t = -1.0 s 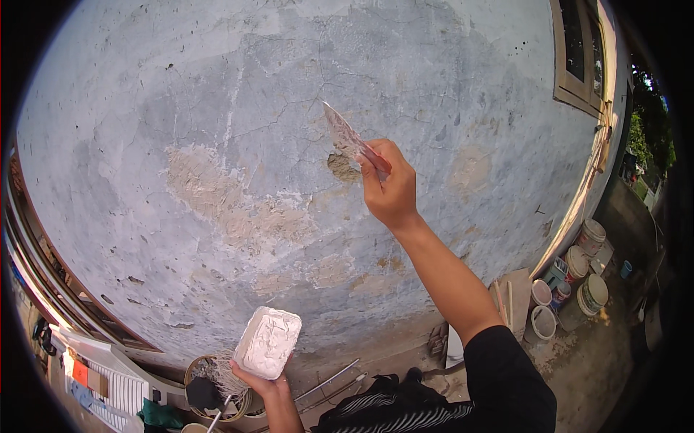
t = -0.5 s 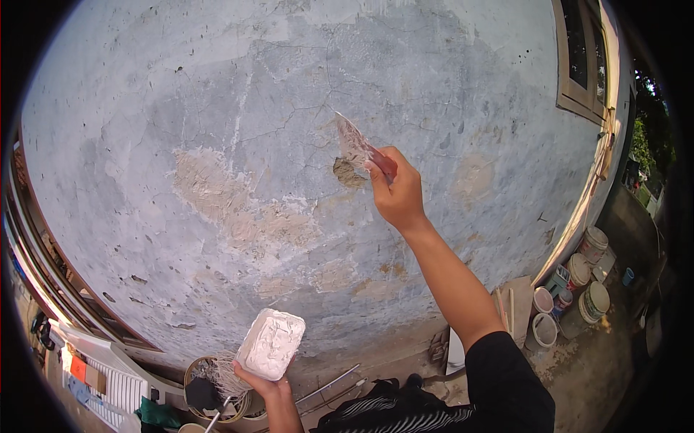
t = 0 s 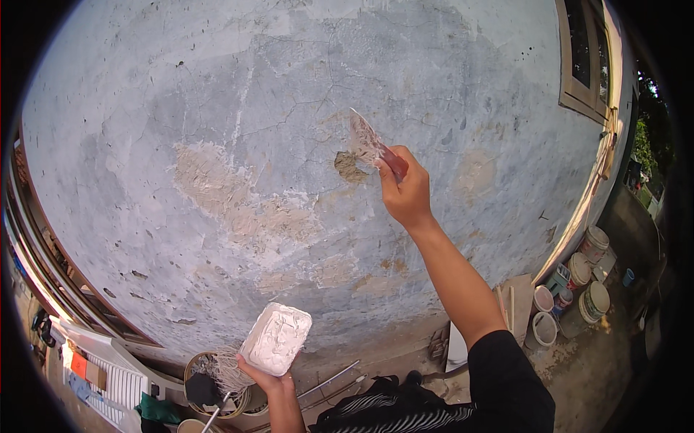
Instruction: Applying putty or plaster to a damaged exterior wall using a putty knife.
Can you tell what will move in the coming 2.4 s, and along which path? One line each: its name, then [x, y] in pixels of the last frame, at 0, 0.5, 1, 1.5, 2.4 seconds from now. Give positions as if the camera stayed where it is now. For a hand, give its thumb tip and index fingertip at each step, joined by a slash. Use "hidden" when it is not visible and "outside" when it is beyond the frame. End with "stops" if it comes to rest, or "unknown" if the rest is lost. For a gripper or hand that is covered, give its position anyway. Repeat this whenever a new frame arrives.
putty knife with red handle: [375, 146] [346, 254] [331, 279] [321, 312] [335, 294]
rectangular tub of white putty: [276, 339] [289, 330] [307, 321] stops
left hand: [234, 357]/[252, 335] [243, 346]/[263, 323] [257, 332]/[281, 312] [267, 328]/[288, 310] [273, 326]/[294, 306]
right hand: [377, 165]/[380, 161] [354, 268]/[354, 259] [341, 286]/[340, 276] [333, 317]/[330, 311] [345, 293]/[339, 283]

